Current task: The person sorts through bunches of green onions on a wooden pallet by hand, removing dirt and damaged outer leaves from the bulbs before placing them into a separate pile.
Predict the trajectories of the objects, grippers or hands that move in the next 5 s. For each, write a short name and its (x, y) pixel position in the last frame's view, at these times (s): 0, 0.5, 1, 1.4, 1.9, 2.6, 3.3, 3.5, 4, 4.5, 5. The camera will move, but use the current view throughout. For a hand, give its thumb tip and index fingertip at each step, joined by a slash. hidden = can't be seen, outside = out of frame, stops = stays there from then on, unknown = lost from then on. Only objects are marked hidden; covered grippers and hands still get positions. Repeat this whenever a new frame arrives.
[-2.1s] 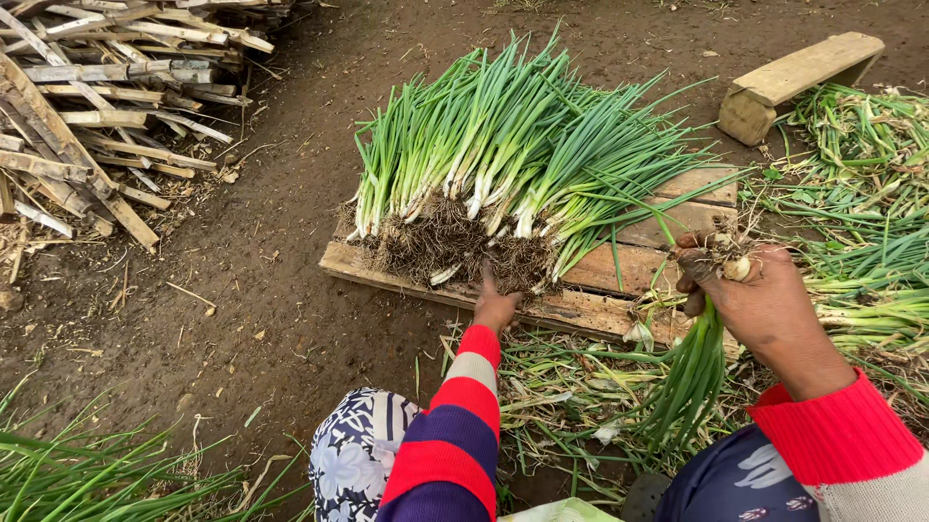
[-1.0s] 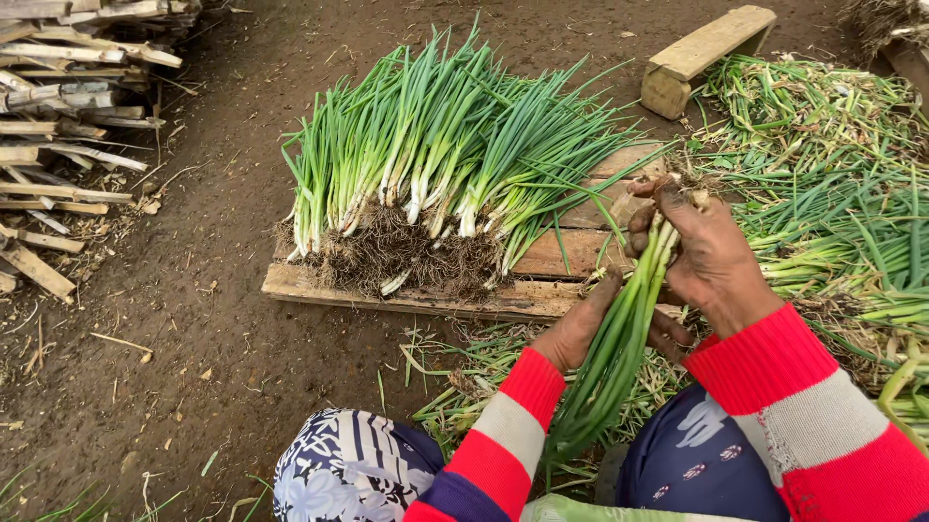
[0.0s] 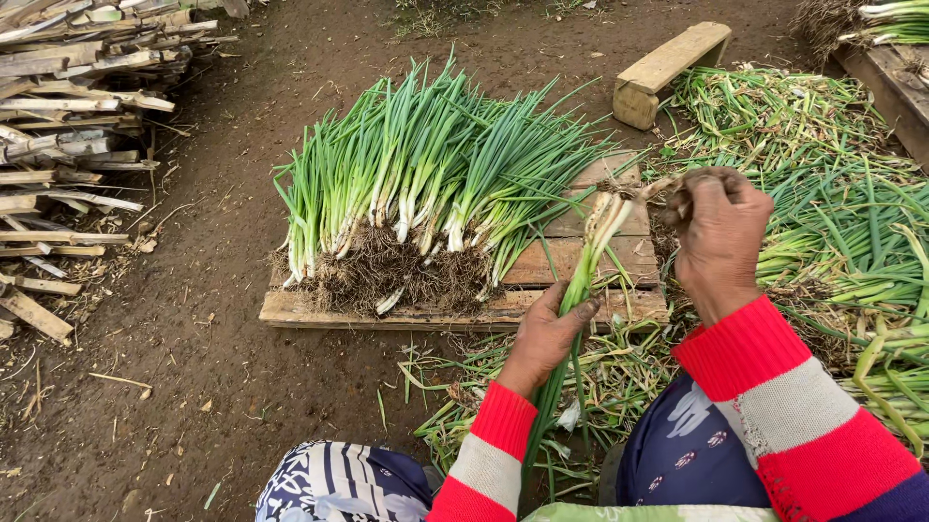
small bunch of green onions: (566, 316) (557, 279) (553, 287) (536, 331) (478, 309) (676, 243) (618, 268) (650, 215) (672, 261) (698, 199) (689, 277)
left hand: (595, 303)/(588, 299) (570, 301)/(555, 290) (554, 315)/(541, 295) (560, 314)/(530, 294) (471, 284)/(460, 275) (563, 378)/(559, 362) (553, 360)/(531, 340) (525, 335)/(481, 312) (486, 347)/(476, 333) (496, 346)/(486, 333) (544, 352)/(514, 301)
right hand: (690, 179)/(690, 179) (572, 231)/(596, 232) (611, 213)/(606, 229) (582, 253)/(597, 235) (501, 384)/(507, 302) (607, 270)/(607, 280) (576, 292)/(573, 300) (627, 219)/(615, 216) (682, 285)/(694, 281) (688, 228)/(706, 232) (683, 300)/(702, 290)

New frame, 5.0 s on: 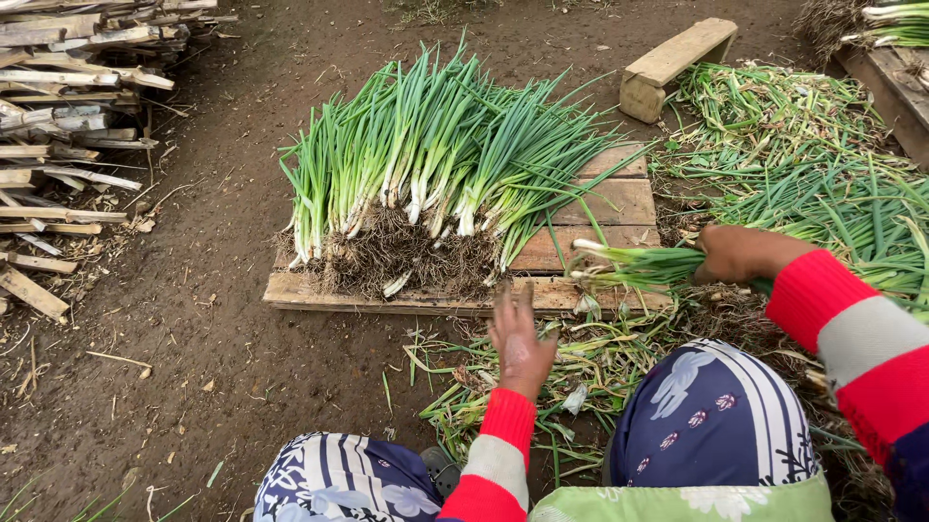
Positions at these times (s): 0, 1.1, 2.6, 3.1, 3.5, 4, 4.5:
small bunch of green onions: (697, 262) (630, 51) hidden hidden hidden hidden hidden
green onion bunch with bushy roots: hidden hidden outside outside (805, 199) (539, 317) (424, 325)
left hand: (554, 333)/(526, 283) (596, 281)/(569, 245) (601, 310)/(601, 298) (613, 310)/(615, 300) (692, 213)/(659, 166) (469, 186)/(468, 197) (316, 180)/(323, 238)
right hand: (691, 284)/(710, 275) (610, 52)/(609, 49) (905, 329)/(873, 319) (905, 321)/(920, 318) (777, 165)/(797, 167) (617, 114)/(605, 143) (592, 253)/(567, 253)

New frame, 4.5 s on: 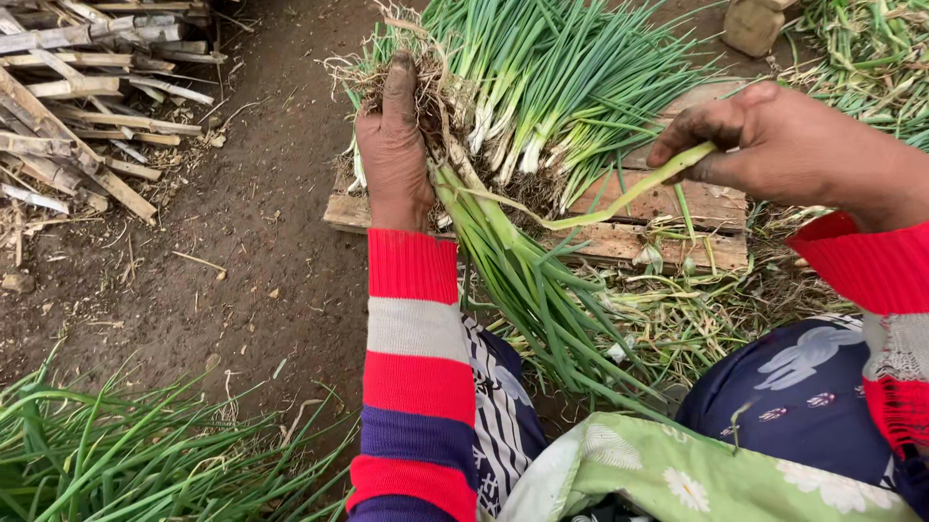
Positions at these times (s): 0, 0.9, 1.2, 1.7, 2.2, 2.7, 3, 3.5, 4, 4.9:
green onion bunch with bushy roots: (493, 239) (484, 257) (505, 256) (533, 277) (567, 267) (590, 223) (597, 188) (594, 215) (660, 213) (602, 163)
left hand: (398, 70)/(399, 138) (397, 91)/(412, 109) (469, 94)/(459, 117) (534, 131)/(512, 164) (545, 107)/(538, 142) (606, 151)/(551, 148) (605, 132)/(600, 132) (614, 146)/(581, 141) (679, 166)/(651, 171) (555, 99)/(590, 82)
right hand: (691, 176)/(659, 175) (510, 257)/(518, 249) (530, 270)/(553, 263) (630, 104)/(644, 100) (558, 131)/(561, 131) (612, 113)/(582, 99) (593, 80)/(591, 69) (622, 66)/(622, 77) (739, 13)/(717, 56) (680, 111)/(694, 126)

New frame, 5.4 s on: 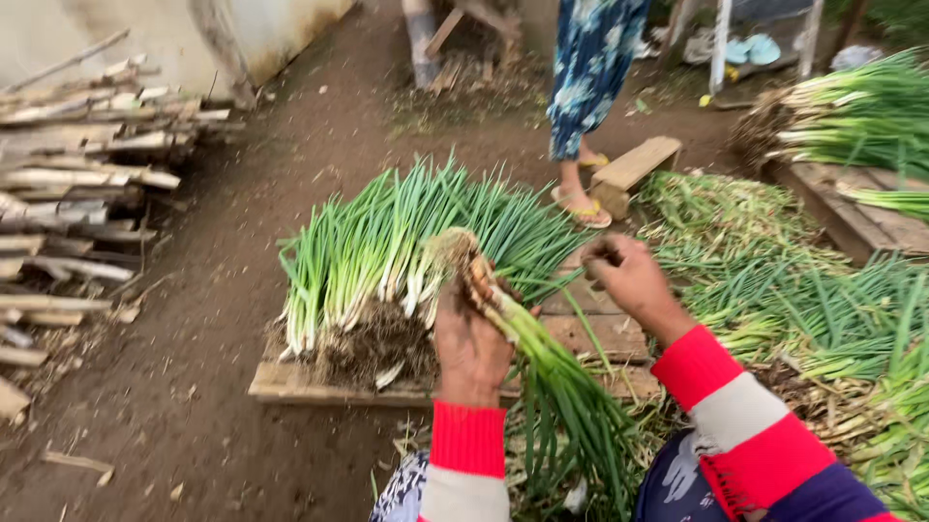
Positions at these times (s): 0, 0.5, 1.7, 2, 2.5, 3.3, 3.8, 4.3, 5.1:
green onion bunch with bushy roots: (534, 345) (525, 361) (502, 377) (489, 369) (482, 375) (481, 380) (469, 369) (468, 392) (461, 382)
left hand: (457, 283)/(490, 268) (487, 285)/(482, 277) (485, 305)/(456, 295) (469, 272)/(438, 277) (463, 306)/(445, 293) (504, 313)/(489, 296) (434, 298)/(408, 324) (457, 312)/(435, 334) (448, 320)/(443, 326)
right hand: (591, 267)/(583, 260) (509, 315)/(525, 316) (581, 237)/(586, 228) (505, 344)/(510, 335) (518, 289)/(518, 289) (509, 250)/(521, 248) (485, 323)/(514, 341) (477, 329)/(469, 334) (488, 282)/(501, 294)

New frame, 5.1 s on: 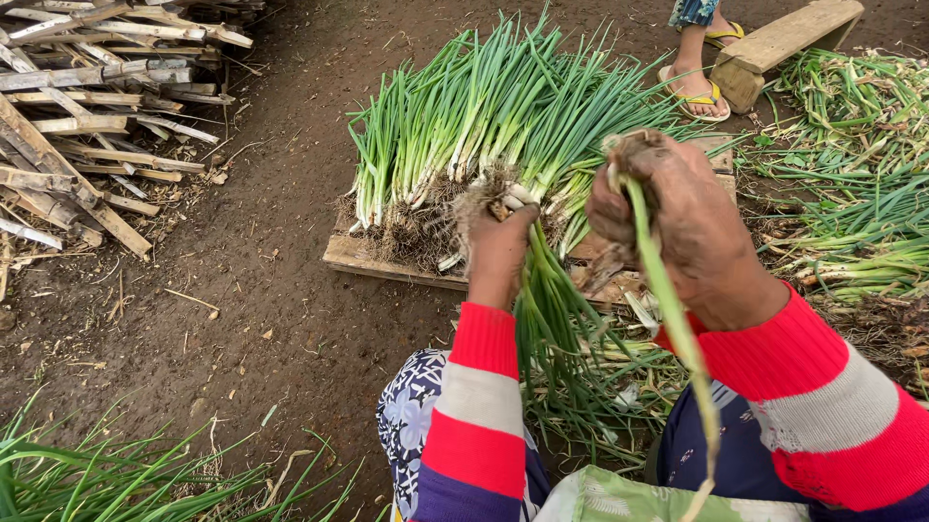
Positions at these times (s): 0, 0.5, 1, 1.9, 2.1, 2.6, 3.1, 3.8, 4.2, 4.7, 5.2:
green onion bunch with bushy roots: (540, 276) (546, 287) (547, 284) (550, 290) (558, 286) (545, 301) (547, 296) (540, 295) (505, 205) (451, 95) (469, 104)
left hand: (535, 208)/(528, 214) (522, 185)/(515, 196) (488, 181)/(507, 183) (514, 189)/(517, 192) (536, 227)/(530, 229) (536, 231)/(523, 228) (535, 221)/(531, 209) (544, 232)/(530, 217) (477, 94)/(485, 83) outside outside
right hand: (607, 159)/(620, 177) (548, 280)/(540, 244) (541, 259)/(539, 259) (542, 231)/(544, 229) (550, 219)/(550, 219) (526, 250)/(545, 229) (559, 219)/(566, 234) (574, 206)/(572, 216) (670, 174)/(650, 162) (710, 134)/(695, 132) (620, 220)/(613, 218)

